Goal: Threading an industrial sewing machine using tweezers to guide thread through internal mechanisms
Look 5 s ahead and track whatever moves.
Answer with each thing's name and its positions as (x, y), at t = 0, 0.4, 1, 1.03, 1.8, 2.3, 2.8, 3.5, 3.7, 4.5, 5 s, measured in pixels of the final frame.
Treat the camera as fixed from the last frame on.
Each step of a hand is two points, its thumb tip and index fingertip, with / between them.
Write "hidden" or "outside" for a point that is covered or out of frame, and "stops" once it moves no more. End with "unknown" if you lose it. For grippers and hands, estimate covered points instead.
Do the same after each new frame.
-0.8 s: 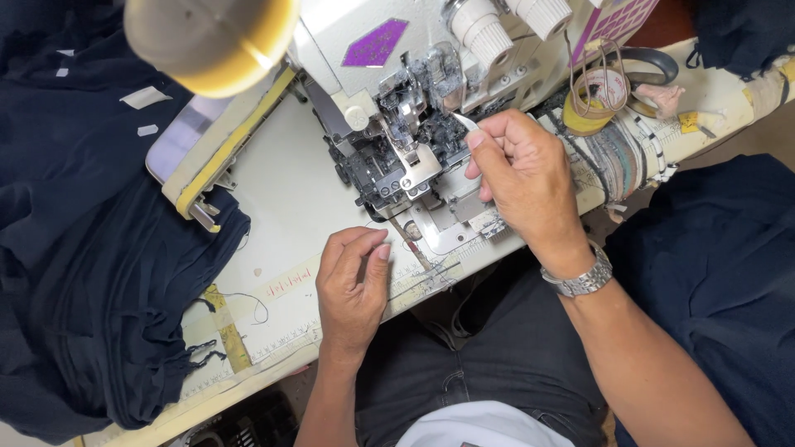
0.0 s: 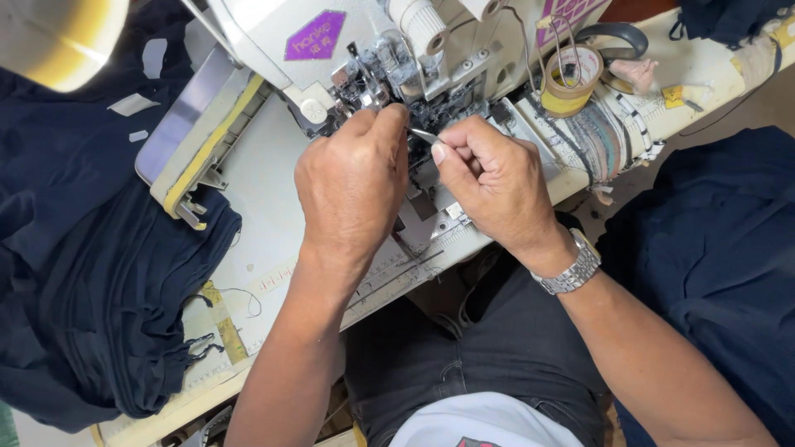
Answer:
curved metal tweezers: (431, 138) (449, 146) (434, 162) (435, 159) (427, 108) (424, 108) (416, 108) (434, 109) (423, 108) (427, 109) (435, 128)
left hand: (396, 131)/(403, 115) (376, 132)/(372, 127) (367, 119)/(375, 137) (365, 120)/(375, 137) (335, 220)/(335, 214) (340, 229)/(344, 223) (344, 229)/(348, 223) (350, 230)/(354, 224) stops
right hand: (444, 145)/(442, 154) (443, 156)/(453, 163) (440, 159)/(463, 176) (440, 160)/(466, 174) (433, 117)/(446, 143) (432, 114)/(443, 140) (423, 113)/(432, 134) (440, 114)/(448, 135) (431, 116)/(436, 131) (435, 114)/(440, 129) (431, 132)/(437, 125)

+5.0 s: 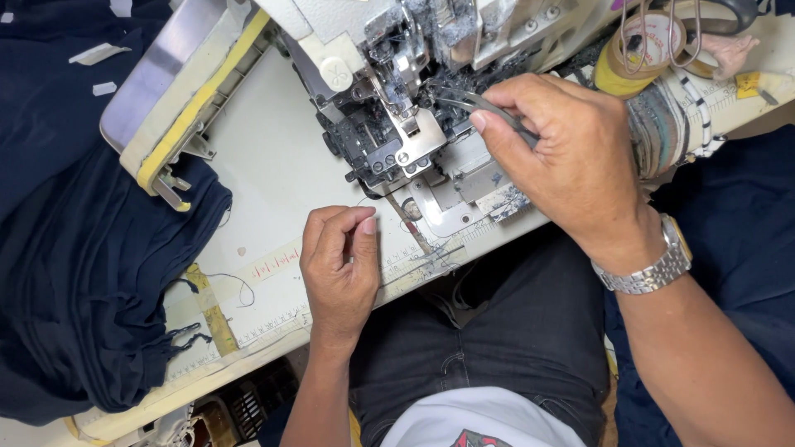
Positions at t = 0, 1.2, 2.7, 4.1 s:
curved metal tweezers: (483, 106) (464, 93) (487, 79) (477, 97)
right hand: (477, 110)/(485, 101) (470, 101)/(477, 108) (495, 85)/(498, 108) (488, 107)/(488, 131)

